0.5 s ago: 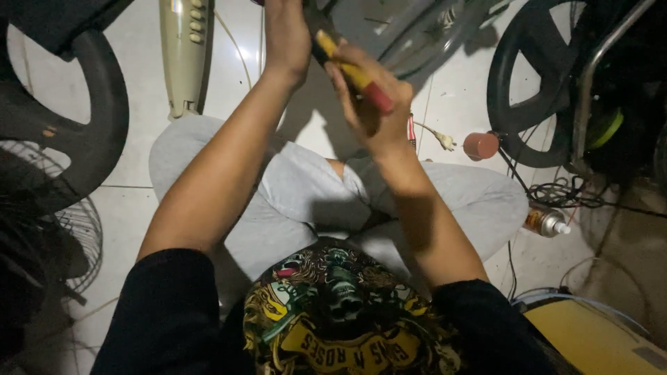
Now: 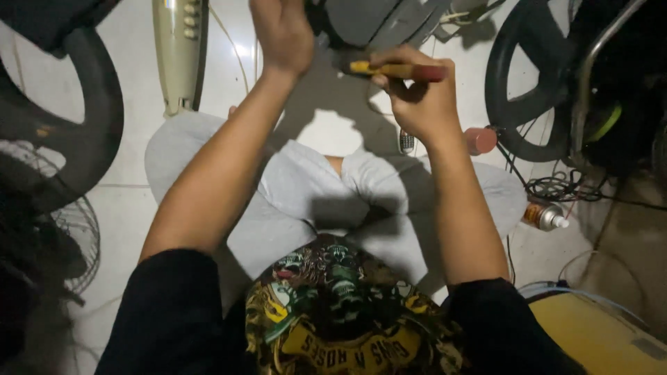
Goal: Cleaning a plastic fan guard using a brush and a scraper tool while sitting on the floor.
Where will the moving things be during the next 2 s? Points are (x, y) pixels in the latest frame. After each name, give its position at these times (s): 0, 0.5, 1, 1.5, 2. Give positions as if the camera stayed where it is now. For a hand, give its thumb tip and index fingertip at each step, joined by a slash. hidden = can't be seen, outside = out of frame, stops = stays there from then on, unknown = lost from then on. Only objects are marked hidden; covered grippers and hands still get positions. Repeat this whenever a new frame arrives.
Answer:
yellow brush with red tip: (388, 70) (470, 76) (426, 68) (427, 70) (419, 86)
gray plastic fan guard: (383, 22) (364, 22) (364, 26) (376, 44) (378, 39)
right hand: (371, 83)/(371, 65) (448, 64)/(456, 65) (418, 77)/(422, 59) (424, 74)/(425, 60) (438, 100)/(439, 67)

